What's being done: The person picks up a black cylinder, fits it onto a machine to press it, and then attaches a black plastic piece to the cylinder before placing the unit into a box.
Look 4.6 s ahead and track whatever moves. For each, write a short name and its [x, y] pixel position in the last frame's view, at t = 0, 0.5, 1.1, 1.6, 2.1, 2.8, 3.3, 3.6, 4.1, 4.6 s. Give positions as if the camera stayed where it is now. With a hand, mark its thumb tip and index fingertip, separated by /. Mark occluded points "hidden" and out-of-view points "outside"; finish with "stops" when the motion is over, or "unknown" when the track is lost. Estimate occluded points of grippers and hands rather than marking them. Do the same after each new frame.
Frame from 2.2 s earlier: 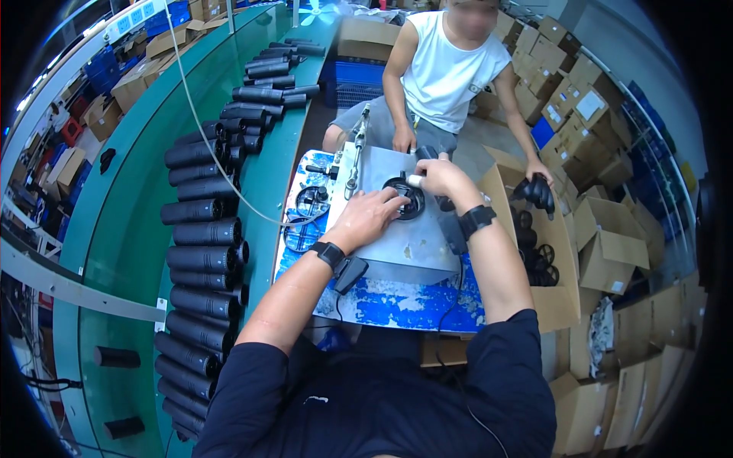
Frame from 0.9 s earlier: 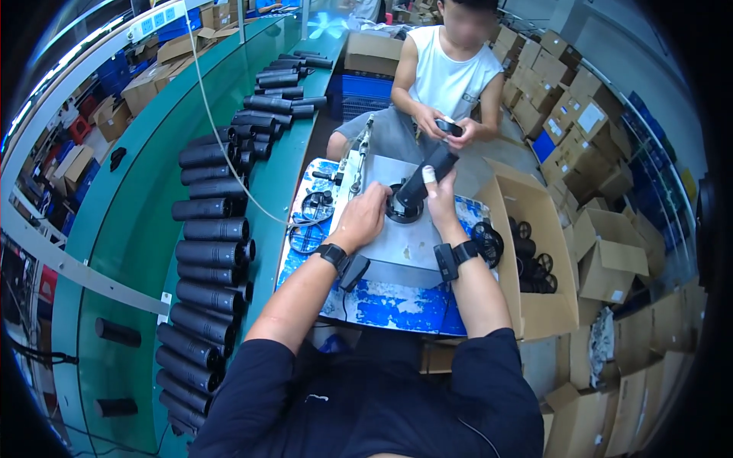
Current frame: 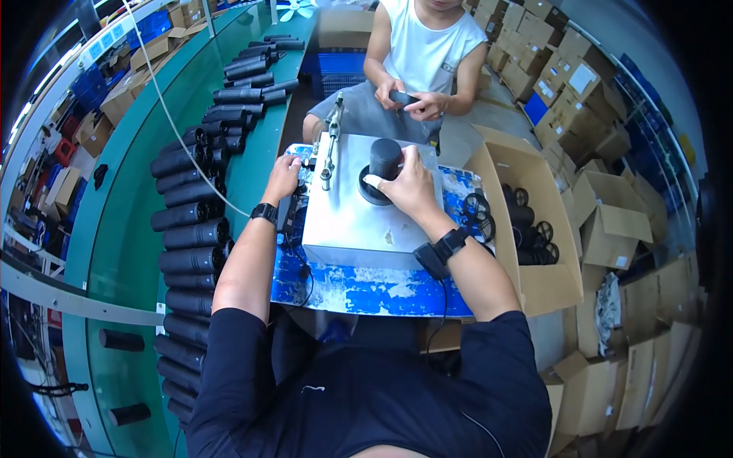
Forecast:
black cylinder: [384, 165] [388, 168] [388, 165] [531, 183] [484, 314] [444, 390] [486, 392] [478, 396] hidden hidden
black cylinder: [121, 340] [121, 340] [121, 340] [121, 340] [127, 324] [277, 336] [350, 323] [353, 325] [403, 329] [396, 233]
black plastic ring piece: [378, 187] [378, 187] [378, 187] [479, 206] [453, 321] [452, 383] [488, 384] hidden hidden hidden
left hand: [298, 160]/[297, 158] [299, 163]/[298, 159] [290, 157]/[286, 149] [132, 354]/[125, 346] [116, 313]/[102, 306] [229, 315]/[194, 290] [318, 298]/[300, 263] [322, 301]/[307, 268] [385, 334]/[376, 280] [358, 258]/[365, 244]
right hand: [372, 179]/[402, 155] [379, 184]/[397, 149] [377, 184]/[394, 158] [547, 165]/[528, 141] [468, 334]/[487, 298] [439, 392]/[446, 398] [483, 392]/[492, 398] [465, 402]/[471, 405] [403, 344]/[410, 320] [390, 236]/[380, 230]

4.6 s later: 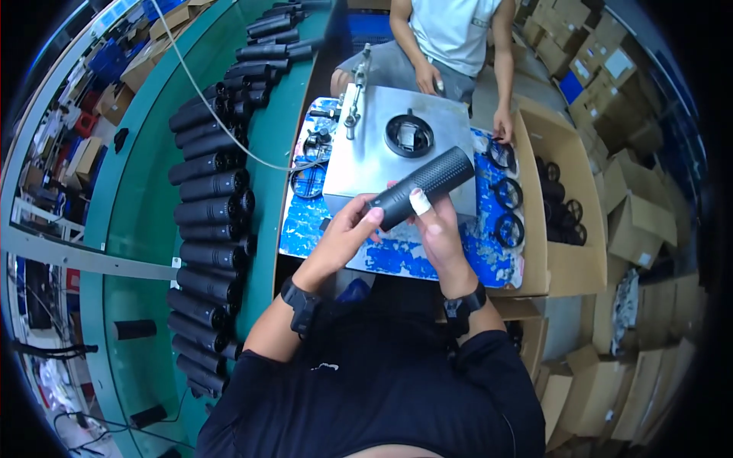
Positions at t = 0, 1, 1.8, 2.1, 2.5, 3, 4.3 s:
black cylinder: [420, 188] [438, 112] [430, 110] [418, 116] [418, 119] [416, 121] [595, 90]
black plastic ring piece: [409, 135] [409, 135] [409, 135] [409, 135] [409, 135] [409, 135] [562, 70]
left hand: [378, 212]/[387, 199] [410, 157]/[413, 150] [387, 133]/[392, 121] [382, 136]/[389, 124] [315, 94]/[317, 91] [322, 114]/[320, 114] [235, 267]/[226, 250]
right hand: [414, 190]/[404, 185] [427, 129]/[433, 115] [420, 99]/[430, 88] [403, 130]/[427, 105] [403, 135]/[418, 109] [411, 138]/[409, 108] [533, 97]/[550, 113]

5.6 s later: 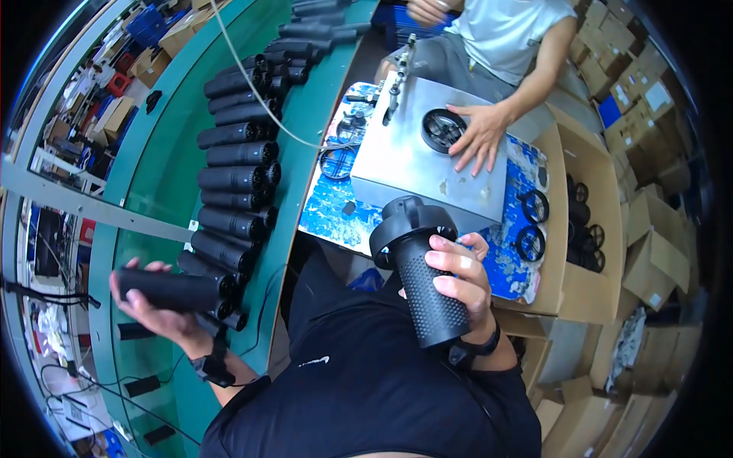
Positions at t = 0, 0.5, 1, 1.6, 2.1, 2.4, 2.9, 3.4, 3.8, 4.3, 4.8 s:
black cylinder: [428, 286] [505, 319] [497, 318] [454, 370] [444, 390] [445, 386] hidden hidden hidden hidden hidden
black cylinder: [172, 291] [332, 253] [344, 263] [366, 271] [374, 271] [378, 275] [377, 271] [405, 240] [433, 198] [480, 115] [472, 109]
black plastic ring piece: [412, 232] [524, 274] [533, 290] [464, 367] [449, 382] hidden hidden hidden hidden hidden hidden
left hand: [128, 293]/[116, 273] [337, 248]/[316, 197] [352, 261]/[337, 211] [384, 266]/[377, 219] [390, 264]/[393, 226] [393, 267]/[399, 230] [392, 267]/[391, 230] [381, 238]/[386, 205] [408, 234]/[404, 198] [438, 152]/[437, 142] [442, 149]/[443, 143]
right hand: [409, 296]/[435, 284] [483, 320]/[525, 318] [490, 323]/[501, 317] [446, 365]/[454, 377] [449, 384]/[454, 394] [427, 389]/[434, 390] [447, 320]/[452, 311] [402, 239]/[406, 217] [437, 200]/[439, 183] [471, 122]/[465, 109] [463, 131]/[469, 119]

